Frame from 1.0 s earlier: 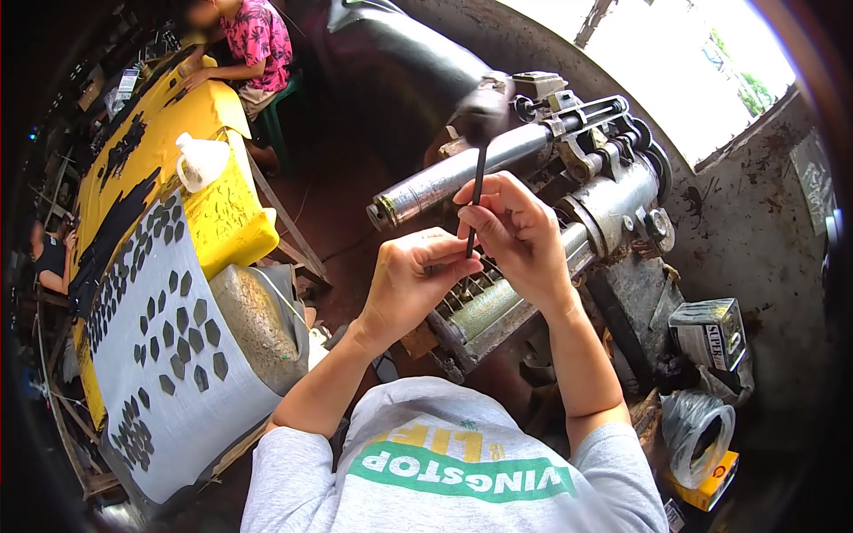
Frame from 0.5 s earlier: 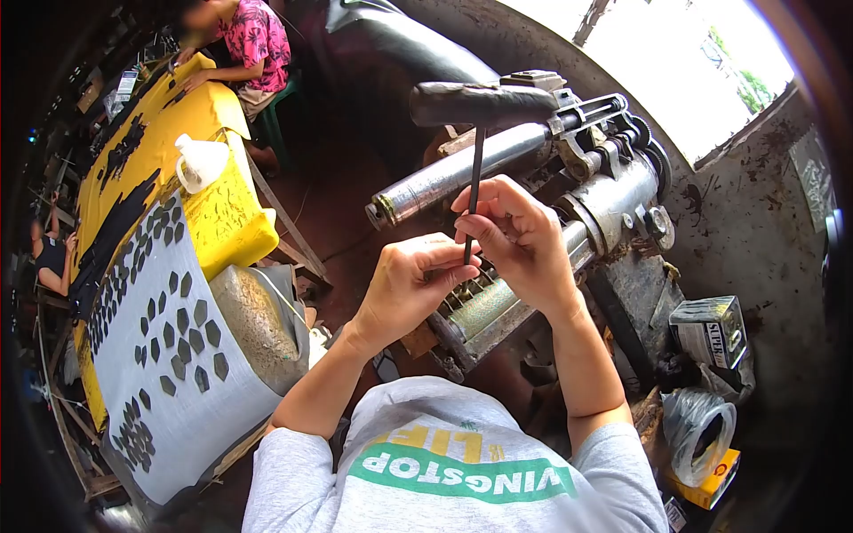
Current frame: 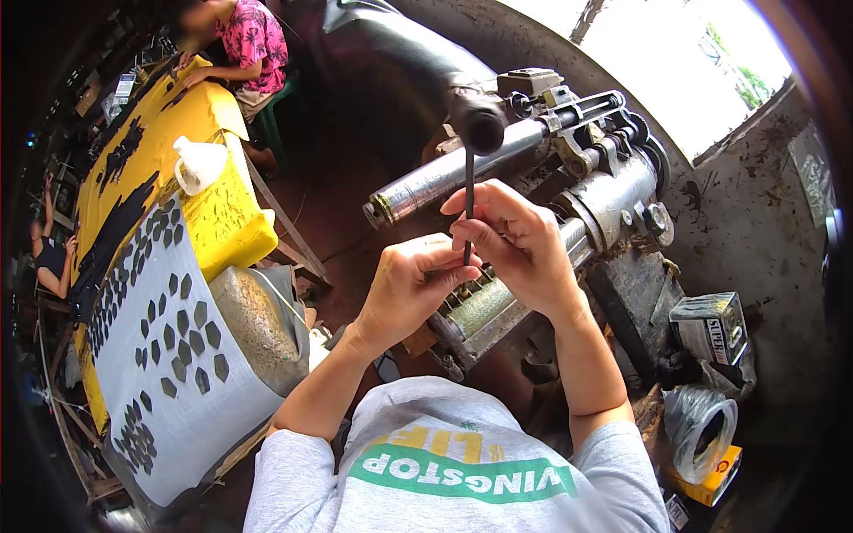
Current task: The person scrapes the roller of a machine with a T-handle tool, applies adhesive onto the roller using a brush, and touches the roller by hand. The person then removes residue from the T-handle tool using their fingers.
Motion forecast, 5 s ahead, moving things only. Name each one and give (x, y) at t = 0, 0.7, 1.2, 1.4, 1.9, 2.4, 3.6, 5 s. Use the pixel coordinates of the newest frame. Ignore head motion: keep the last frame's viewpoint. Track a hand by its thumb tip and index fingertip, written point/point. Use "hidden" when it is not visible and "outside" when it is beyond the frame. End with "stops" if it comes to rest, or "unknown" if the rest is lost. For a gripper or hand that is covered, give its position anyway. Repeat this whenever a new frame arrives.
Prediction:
black T-handle tool: (472, 137) (447, 147) (436, 158) (442, 159) (425, 173) (429, 178) (462, 137) (391, 146)
left hand: (471, 276)/(471, 260) (468, 281)/(467, 257) (470, 279)/(469, 255) (466, 282)/(465, 259) (460, 281)/(462, 256) (461, 285)/(462, 263) (466, 280)/(463, 260) (448, 279)/(453, 263)
right hand: (460, 227)/(458, 208) (455, 243)/(449, 211) (460, 253)/(447, 211) (456, 254)/(454, 223) (458, 256)/(443, 220) (456, 252)/(451, 226) (458, 236)/(460, 213) (450, 251)/(460, 228)

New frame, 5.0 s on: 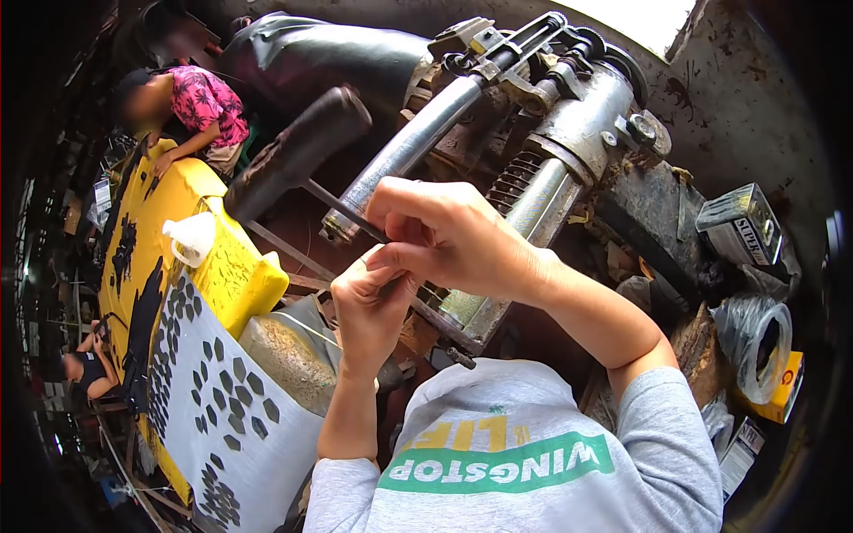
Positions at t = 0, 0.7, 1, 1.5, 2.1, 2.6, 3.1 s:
black T-handle tool: (305, 176) (305, 192) (289, 186) (292, 196) (304, 201) (299, 190) (348, 191)
right hand: (390, 256)/(392, 229) (395, 265)/(381, 242) (389, 258)/(381, 231) (386, 258)/(389, 233) (394, 262)/(392, 236) (388, 254)/(391, 228) (397, 259)/(378, 236)

